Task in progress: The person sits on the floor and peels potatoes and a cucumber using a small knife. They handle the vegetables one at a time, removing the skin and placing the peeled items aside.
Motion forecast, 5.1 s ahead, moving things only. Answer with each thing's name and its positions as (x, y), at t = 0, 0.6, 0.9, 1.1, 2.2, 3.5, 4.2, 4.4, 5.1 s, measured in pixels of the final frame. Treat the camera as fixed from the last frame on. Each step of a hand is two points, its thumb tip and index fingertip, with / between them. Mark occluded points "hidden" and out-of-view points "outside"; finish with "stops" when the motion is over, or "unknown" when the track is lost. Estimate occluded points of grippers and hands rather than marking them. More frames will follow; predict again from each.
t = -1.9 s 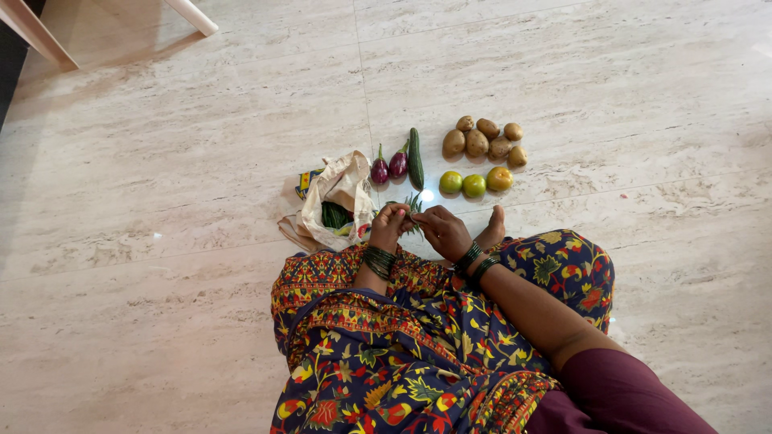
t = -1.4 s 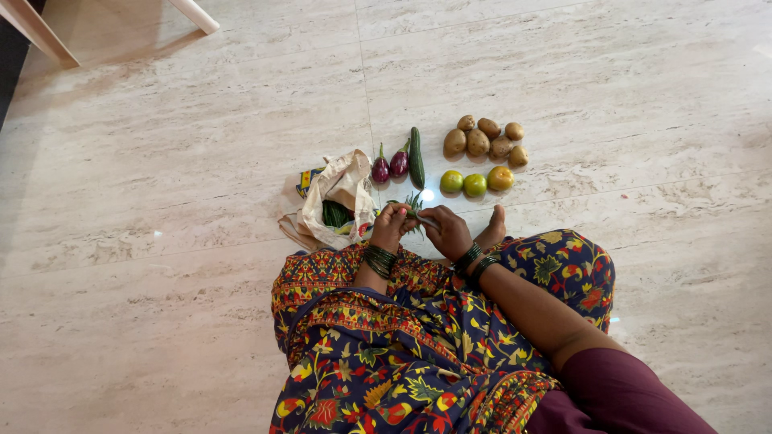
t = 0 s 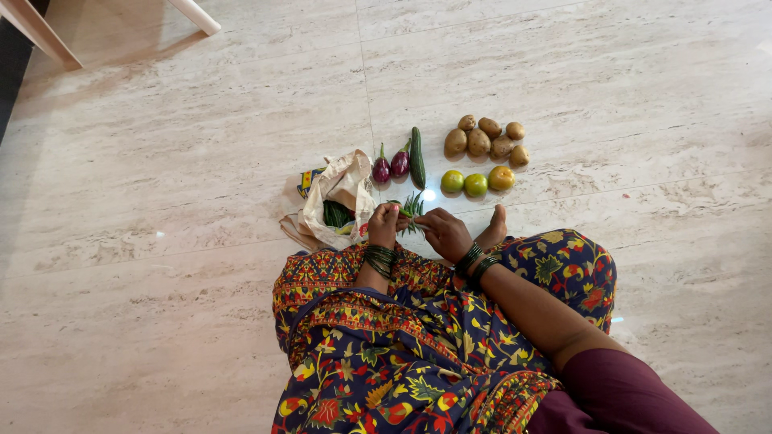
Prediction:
small grey knife: (421, 225) (419, 226) (424, 224) (435, 219) (464, 207) (460, 208) stops
left hand: (395, 205)/(400, 206) (409, 212)/(413, 216) (406, 209)/(411, 213) (413, 214)/(416, 211) (403, 207)/(403, 208) (345, 216)/(330, 208) (350, 213)/(330, 205) (351, 211)/(328, 204) (337, 206)/(322, 202)
right hand: (426, 229)/(417, 219) (419, 232)/(417, 220) (425, 228)/(422, 218) (428, 221)/(428, 215) (456, 206)/(454, 202) (451, 208)/(450, 203) stops

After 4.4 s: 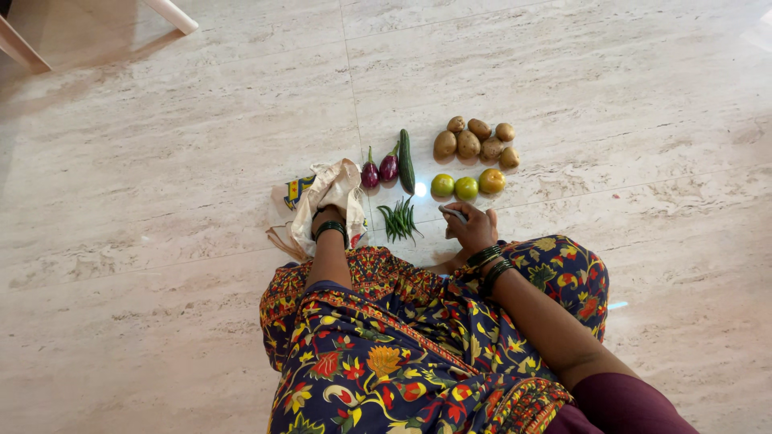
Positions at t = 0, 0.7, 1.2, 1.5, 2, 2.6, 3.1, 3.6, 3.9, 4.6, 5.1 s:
small grey knife: (454, 213) (453, 210) (456, 209) (453, 209) (453, 211) (436, 219) (411, 239) (443, 218) (421, 233) (414, 246) (429, 231)
curved ridged green cucumber: hidden hidden (333, 203) (355, 177) (383, 152) (420, 245) (407, 254) (422, 248) (413, 252) (408, 259) (373, 225)
left hand: (345, 213)/(322, 207) (331, 209)/(315, 205) (319, 206)/(330, 201) (349, 208)/(356, 186) (372, 178)/(390, 156) (420, 234)/(422, 227) (393, 221)/(404, 216) (417, 230)/(427, 224) (409, 223)/(417, 225) (394, 223)/(404, 215) (369, 211)/(372, 200)
right hand: (446, 215)/(445, 210) (446, 212)/(444, 207) (447, 211)/(446, 205) (446, 211)/(445, 206) (444, 212)/(444, 207) (434, 221)/(430, 214) (419, 248)/(409, 233) (444, 221)/(437, 211) (427, 237)/(417, 226) (423, 248)/(411, 240) (430, 235)/(421, 227)

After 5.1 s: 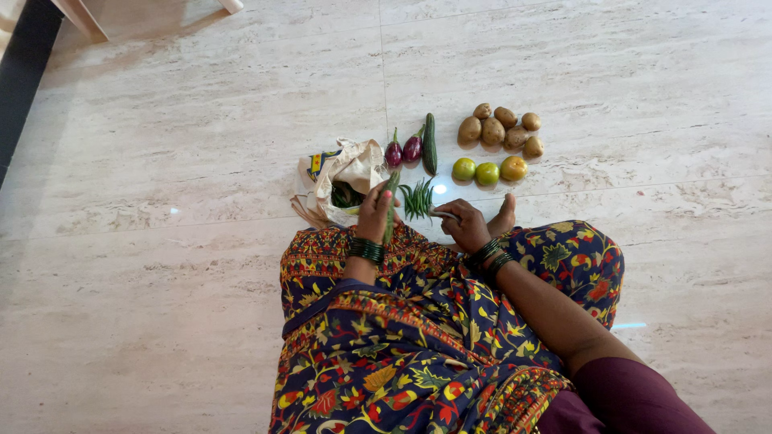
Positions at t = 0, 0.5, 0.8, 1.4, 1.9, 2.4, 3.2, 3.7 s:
curved ridged green cucumber: (390, 207) (385, 330) hidden hidden hidden hidden hidden hidden
purple striped eggplant: hidden hidden hidden hidden hidden hidden (347, 168) (418, 205)
left hand: (387, 192)/(390, 183) (383, 339)/(386, 325) (377, 254)/(382, 223) (351, 187)/(348, 191) (374, 195)/(361, 192) (363, 185)/(341, 182) (322, 170)/(339, 161) (405, 206)/(416, 190)
right hand: (446, 219)/(437, 211) (445, 217)/(437, 208) (445, 216)/(438, 208) (444, 221)/(436, 211) (444, 225)/(437, 215) (446, 217)/(438, 209) (451, 210)/(445, 203) (446, 207)/(440, 194)

